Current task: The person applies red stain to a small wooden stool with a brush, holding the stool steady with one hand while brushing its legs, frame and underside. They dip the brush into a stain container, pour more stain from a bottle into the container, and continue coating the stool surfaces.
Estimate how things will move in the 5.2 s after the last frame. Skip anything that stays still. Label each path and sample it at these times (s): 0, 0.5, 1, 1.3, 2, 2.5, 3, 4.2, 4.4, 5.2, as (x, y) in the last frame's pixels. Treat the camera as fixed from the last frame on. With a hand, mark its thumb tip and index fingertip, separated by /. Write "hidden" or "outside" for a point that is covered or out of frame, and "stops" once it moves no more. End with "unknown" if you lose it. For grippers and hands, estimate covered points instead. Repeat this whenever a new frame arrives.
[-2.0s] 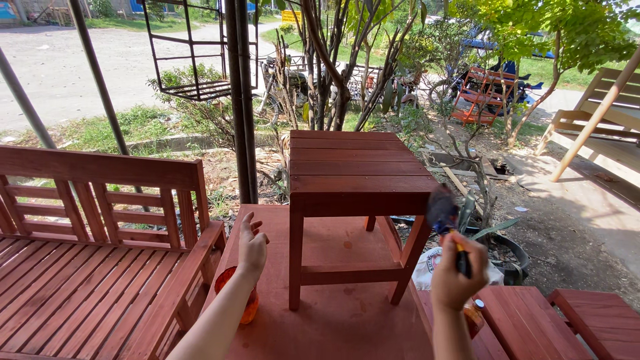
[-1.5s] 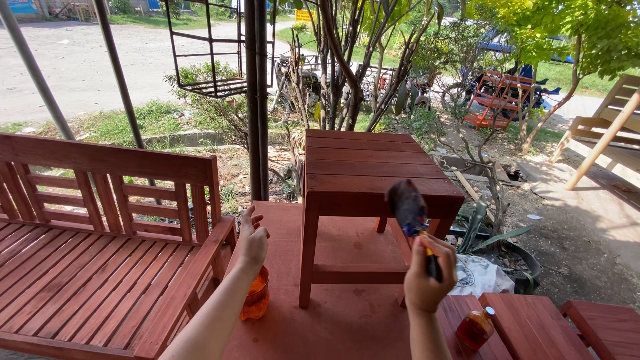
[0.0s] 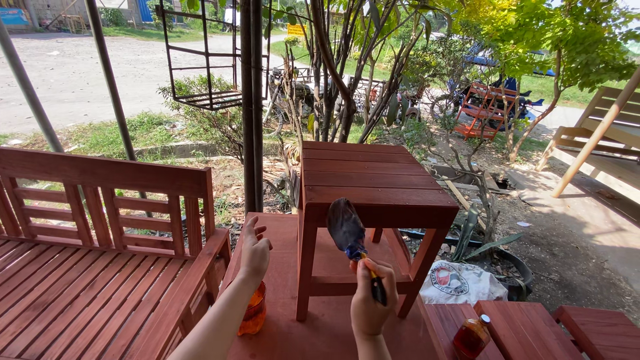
small red wooden stool: (370, 215) (370, 215) (368, 212) (367, 214) (366, 216) (365, 216) (367, 216) (368, 218) (367, 218) (362, 199)
paintbrush with yellow and black handle: (358, 252) (373, 254) (380, 251) (404, 247) (437, 238) (424, 246) (304, 263) (368, 259) (367, 264) (444, 190)
left hand: (266, 240)/(257, 214) (305, 253)/(294, 228) (308, 246)/(301, 233) (307, 247)/(300, 235) (303, 249)/(296, 238) (303, 249)/(296, 240) (307, 263)/(306, 247) (306, 254)/(303, 247) (308, 252)/(306, 247) (296, 196)/(294, 205)
right hand: (367, 264)/(367, 265) (388, 262)/(388, 261) (399, 260)/(399, 259) (422, 253)/(422, 253) (450, 244)/(451, 244) (415, 255)/(417, 259) (303, 278)/(306, 276) (359, 268)/(362, 272) (373, 271)/(373, 273) (453, 196)/(456, 198)

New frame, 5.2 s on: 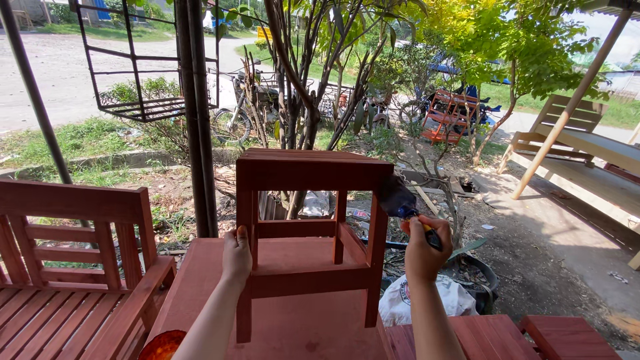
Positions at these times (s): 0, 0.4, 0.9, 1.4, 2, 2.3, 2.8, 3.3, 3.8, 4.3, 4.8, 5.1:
small red wooden stool: (312, 230) (311, 225) (315, 215) (318, 225) (316, 215) (321, 225) (326, 232) (326, 236) (316, 242) (320, 240) stops
paintbrush with yellow and black handle: (407, 212) (399, 281) (418, 309) (408, 237) (416, 338) (386, 262) (376, 212) (345, 251) (351, 249) (356, 234) (378, 247) (358, 262)
left hand: (242, 222)/(243, 230) (248, 201)/(250, 217) (259, 187)/(253, 198) (256, 200)/(258, 214) (255, 188)/(256, 203) (259, 195)/(259, 210) (269, 196)/(267, 208) (270, 201)/(268, 212) (263, 212)/(263, 222) (266, 210)/(265, 221) (270, 208)/(268, 220) (271, 208)/(270, 219)
right hand: (416, 219)/(420, 222) (409, 288)/(409, 288) (430, 311)/(432, 315) (418, 243)/(419, 245) (425, 339)/(428, 342) (377, 270)/(390, 273) (355, 230)/(353, 225) (339, 243)/(347, 249) (348, 242)/(354, 246) (343, 248)/(346, 251) (358, 261)/(357, 258) (343, 254)/(356, 254)

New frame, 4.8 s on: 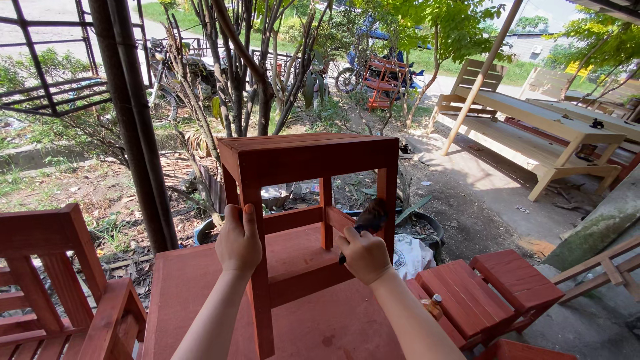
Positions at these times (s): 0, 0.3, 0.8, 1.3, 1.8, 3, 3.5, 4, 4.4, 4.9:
small red wooden stool: (310, 230) (310, 231) (310, 230) (307, 228) (305, 227) (298, 230) (297, 227) (293, 229) (290, 229) (282, 232)
paintbrush with yellow and black handle: (362, 227) (348, 245) (375, 228) (377, 227) (370, 232) (353, 243) (362, 220) (362, 225) (340, 198) (337, 244)
left hand: (248, 207)/(244, 218) (250, 206)/(246, 216) (248, 207)/(244, 216) (247, 203)/(242, 213) (246, 200)/(244, 212) (242, 202)/(240, 214) (241, 202)/(238, 214) (238, 203)/(236, 214) (235, 204)/(233, 214) (229, 206)/(228, 217)
right hand: (345, 243)/(343, 241) (332, 240)/(344, 238) (368, 220)/(381, 227) (376, 229)/(385, 231) (370, 235)/(376, 233) (350, 248)/(354, 249) (364, 220)/(370, 221) (362, 225)/(369, 225) (340, 226)/(336, 226) (333, 264)/(326, 260)

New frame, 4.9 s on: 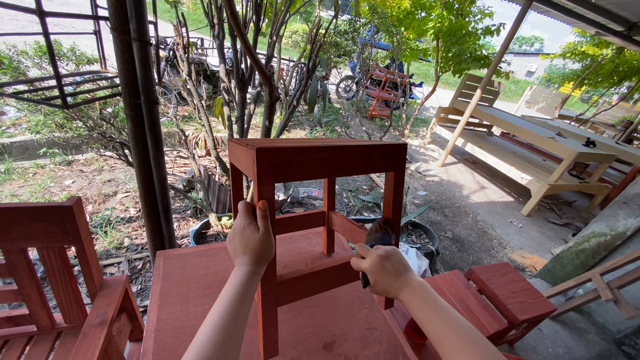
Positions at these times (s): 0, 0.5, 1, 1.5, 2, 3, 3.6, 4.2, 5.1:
small red wooden stool: (317, 234) (312, 233) (299, 233) (286, 233) (266, 223) (269, 197) (280, 195) (277, 193) (280, 197)
paintbrush with yellow and black handle: (373, 250) (370, 208) (372, 240) (380, 166) (353, 252) (226, 258) (257, 261) (268, 303) (317, 258)
left hand: (262, 203)/(256, 215) (257, 203)/(251, 214) (238, 200)/(234, 212) (220, 203)/(216, 213) (195, 185)/(194, 197) (219, 190)/(217, 190) (233, 188)/(227, 187) (230, 183)/(227, 184) (220, 191)/(217, 189)
right hand: (369, 272)/(361, 267) (362, 229)/(360, 230) (369, 243)/(375, 246) (395, 168)/(397, 174) (364, 260)/(364, 267) (226, 257)/(238, 269) (265, 265)/(272, 278) (276, 300)/(288, 312) (303, 273)/(306, 274)

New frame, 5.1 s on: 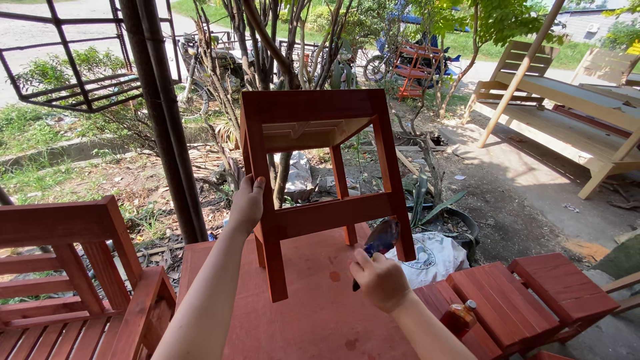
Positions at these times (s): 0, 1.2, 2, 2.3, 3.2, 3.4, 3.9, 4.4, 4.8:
small red wooden stool: (324, 182) (331, 185) (312, 190) (310, 187) (314, 189) (311, 188) stops
paintbrush with yellow and black handle: (372, 250) (391, 301) (302, 293) (322, 272) (305, 303) (324, 285) (293, 283) (304, 325) (321, 286)
left hand: (260, 177)/(256, 175) (267, 182)/(263, 178) (230, 191)/(230, 187) (225, 191)/(226, 187) (229, 193)/(232, 188) (228, 194)/(232, 189) (216, 200)/(216, 194) stops
right hand: (357, 267)/(360, 268) (377, 293)/(385, 300) (327, 284)/(330, 287) (343, 268)/(346, 270) (327, 295)/(331, 300) (345, 288)/(342, 284) (309, 286)/(304, 285) (318, 311)/(319, 312) (344, 278)/(342, 275)

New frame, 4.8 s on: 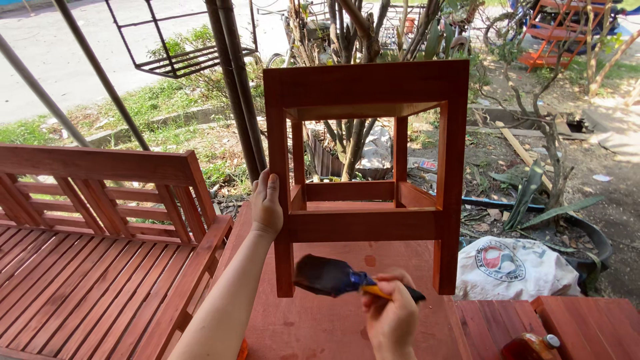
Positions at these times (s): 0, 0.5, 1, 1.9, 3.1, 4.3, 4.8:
small red wooden stool: (365, 174) (374, 171) (397, 175) (405, 179) (407, 178) (415, 161) (406, 174)
paintbrush with yellow and black handle: (358, 282) (334, 246) (519, 251) (544, 266) (486, 254) (379, 323) (567, 193)
left hand: (271, 174)/(276, 167) (291, 163)/(295, 160) (320, 154)/(318, 157) (328, 161)/(325, 156) (330, 164)/(324, 157) (340, 146)/(333, 144) (328, 157)/(325, 154)
right hand: (386, 280)/(383, 276) (337, 258)/(338, 255) (516, 256)/(523, 253) (546, 271)/(547, 271) (476, 264)/(478, 266) (387, 330)/(391, 336) (592, 198)/(599, 202)

